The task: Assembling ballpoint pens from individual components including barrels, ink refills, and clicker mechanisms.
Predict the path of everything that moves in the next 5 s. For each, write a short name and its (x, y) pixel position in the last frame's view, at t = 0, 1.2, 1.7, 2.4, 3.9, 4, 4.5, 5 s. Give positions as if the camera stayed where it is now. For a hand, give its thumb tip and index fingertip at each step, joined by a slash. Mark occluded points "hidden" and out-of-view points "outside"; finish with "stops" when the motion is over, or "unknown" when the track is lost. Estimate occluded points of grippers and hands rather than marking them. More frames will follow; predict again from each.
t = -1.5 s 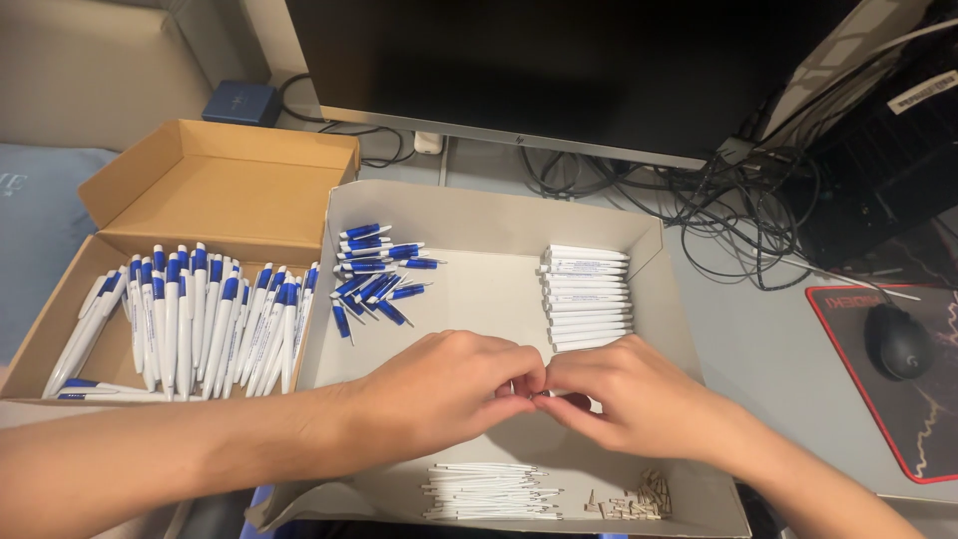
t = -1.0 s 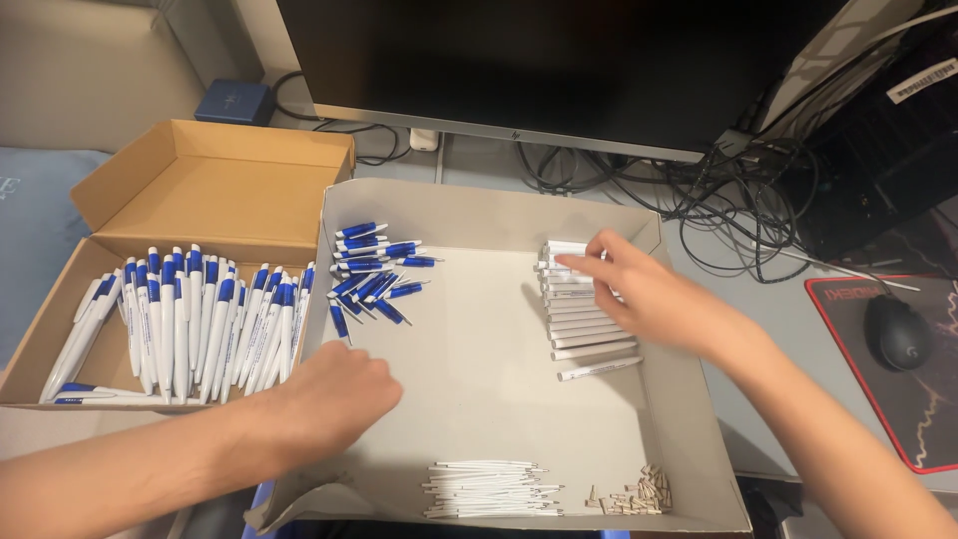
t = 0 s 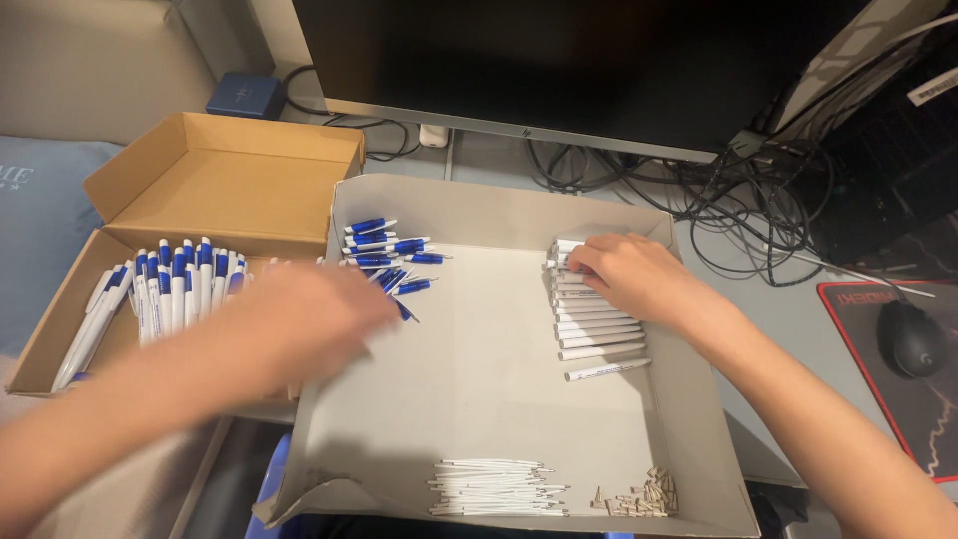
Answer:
white ballpoint pen with printed barrel: hidden (265, 325) (263, 307) (484, 343) (506, 390) (506, 388) (510, 389) (510, 398)
left hand: (358, 328)/(360, 333) (300, 284)/(299, 273) (287, 274)/(289, 273) (409, 348)/(413, 332) (460, 399)/(465, 390) (459, 394)/(463, 390) (464, 410)/(473, 384) (463, 407)/(459, 404)
right hand: (590, 279)/(581, 269) (583, 275)/(586, 277) (578, 297)/(582, 303) (588, 362)/(547, 310) (561, 392)/(568, 411) (561, 392)/(560, 402) (561, 393)/(571, 410) (556, 404)/(560, 411)

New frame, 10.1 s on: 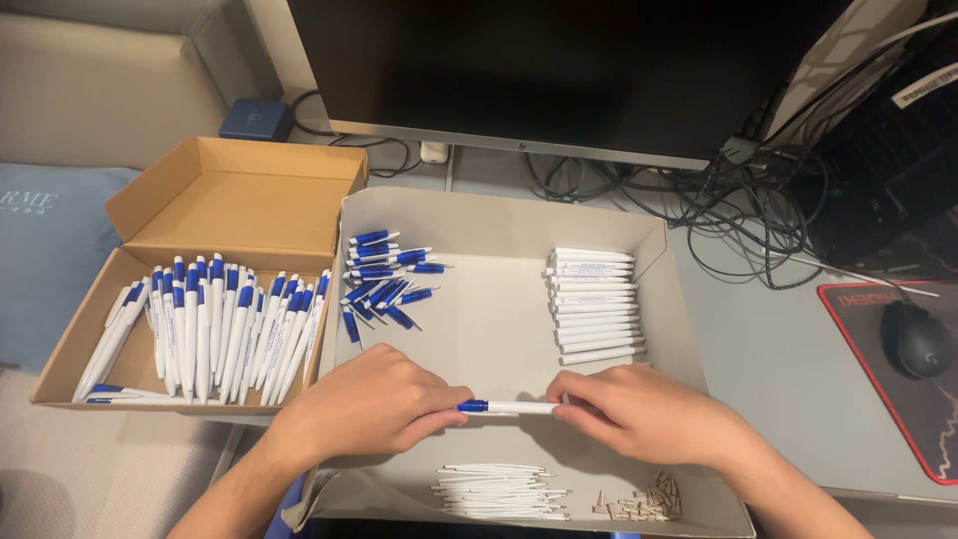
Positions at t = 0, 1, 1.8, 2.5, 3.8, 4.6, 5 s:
white ballpoint pen with printed barrel: (513, 407) (514, 405) (517, 405) (516, 405) (516, 410) (552, 389) (575, 344)
left hand: (463, 414)/(443, 416) (465, 414)/(445, 415) (463, 413)/(448, 414) (464, 414)/(449, 414) (466, 416)/(441, 417) (458, 398)/(458, 388) (453, 399)/(464, 386)
right hand: (562, 411)/(563, 417) (563, 408)/(557, 418) (562, 416)/(561, 408) (560, 411)/(548, 412) (561, 416)/(542, 416) (569, 399)/(564, 397) (597, 362)/(590, 365)

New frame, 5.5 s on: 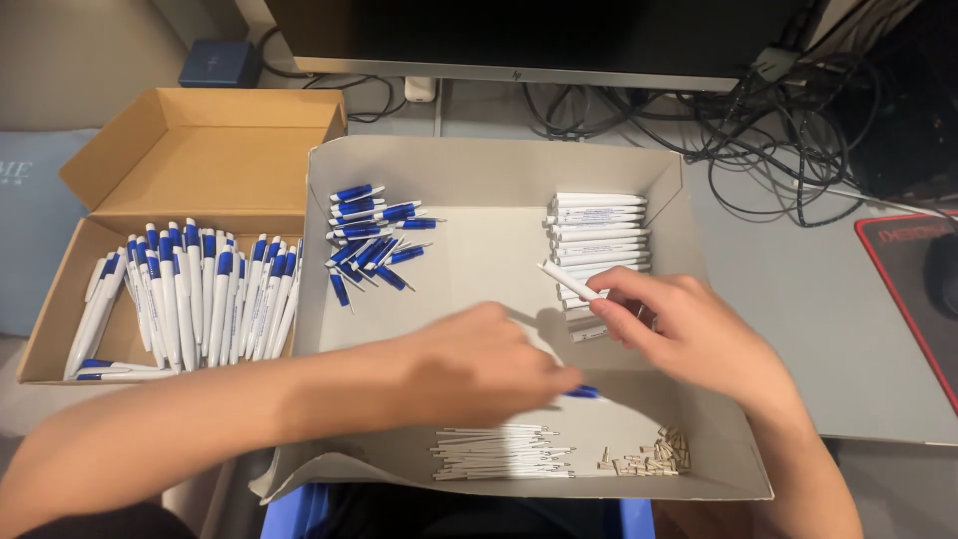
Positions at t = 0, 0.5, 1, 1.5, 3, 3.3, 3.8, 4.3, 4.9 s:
white ballpoint pen with printed barrel: (578, 287) (577, 290) (574, 292) (578, 293) (572, 330) (567, 339) (581, 326) (605, 325) (616, 341)
blue pen clicker top: (581, 391) (561, 391) (541, 392) (521, 392) hidden hidden hidden hidden hidden
thin white ink refill: hidden hidden hidden hidden hidden hidden (510, 327) (507, 334) (522, 344)
left hand: (546, 383)/(550, 380) (614, 390)/(622, 414) (664, 419)/(649, 438) (481, 365)/(529, 362) (487, 332)/(475, 339) (461, 326)/(471, 347) (410, 320)/(406, 348) (384, 315)/(372, 356) (434, 324)/(391, 366)
right hand: (609, 308)/(586, 307) (600, 307)/(590, 312) (599, 308)/(588, 312) (609, 311)/(590, 314) (588, 340)/(585, 334) (567, 355)/(545, 324) (587, 340)/(562, 321) (575, 352)/(562, 326) (601, 341)/(594, 349)

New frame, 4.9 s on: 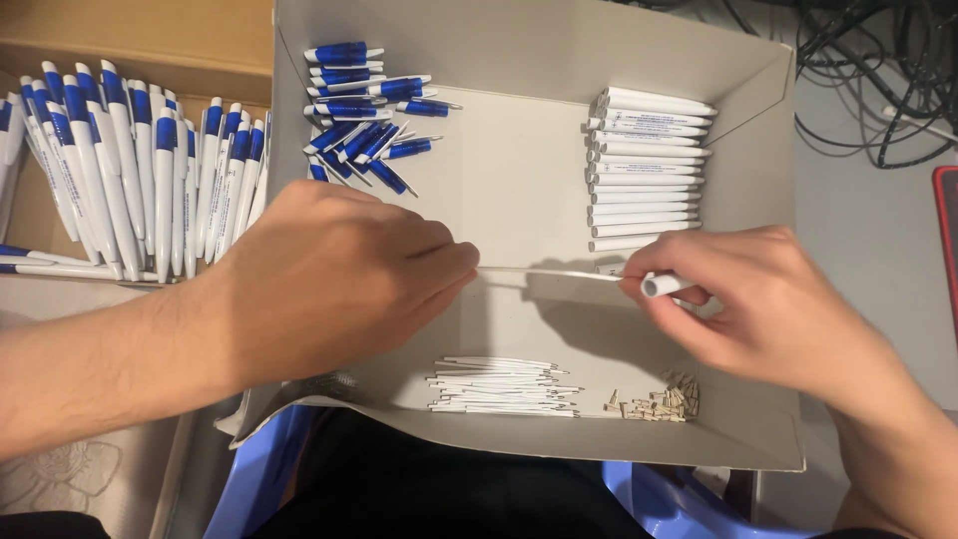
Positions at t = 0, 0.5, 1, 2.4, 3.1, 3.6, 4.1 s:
white ballpoint pen with printed barrel: (669, 284) (714, 222) (679, 237) (580, 305) (628, 185) (625, 124) (650, 122)
thin white ink refill: (545, 273) (497, 311) (501, 353) hidden (505, 354) stops
left hand: (447, 243)/(391, 291) (404, 278)/(391, 314) (393, 310)/(397, 358) (529, 290)/(523, 292) (313, 328)/(308, 370) (304, 275)/(336, 277) (169, 140)/(175, 104)
right hand: (649, 283)/(638, 290) (679, 235)/(671, 226) (650, 255)/(652, 252) (565, 327)/(569, 304) (648, 203)/(629, 185) (650, 131)/(654, 135) (627, 225)/(651, 207)

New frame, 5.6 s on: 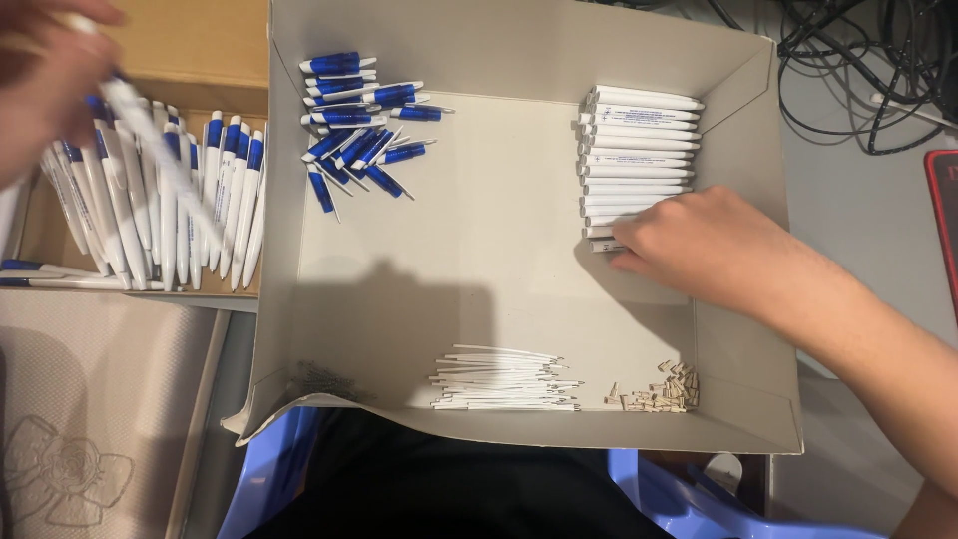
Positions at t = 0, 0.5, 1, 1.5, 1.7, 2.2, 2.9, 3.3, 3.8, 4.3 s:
white ballpoint pen with blue top: (154, 142) (464, 227) (538, 272) (539, 271) (537, 276) (538, 288) (537, 277) stops
left hand: (100, 37)/(103, 47) (352, 237)/(327, 196) (459, 280)/(476, 267) (466, 289)/(482, 261) (469, 294)/(488, 266) (475, 303)/(467, 291) (460, 279)/(444, 290) (445, 293)/(454, 277) (452, 294)/(427, 304) (450, 296)/(448, 279)
right hand: (622, 255)/(662, 253) (636, 285)/(604, 161) (609, 278)/(581, 265) (607, 280)/(585, 268) (607, 283)/(590, 286) (601, 291)/(602, 305) (606, 283)/(607, 284) (627, 295)/(607, 296) (627, 299)/(615, 290) (637, 287)/(622, 279)

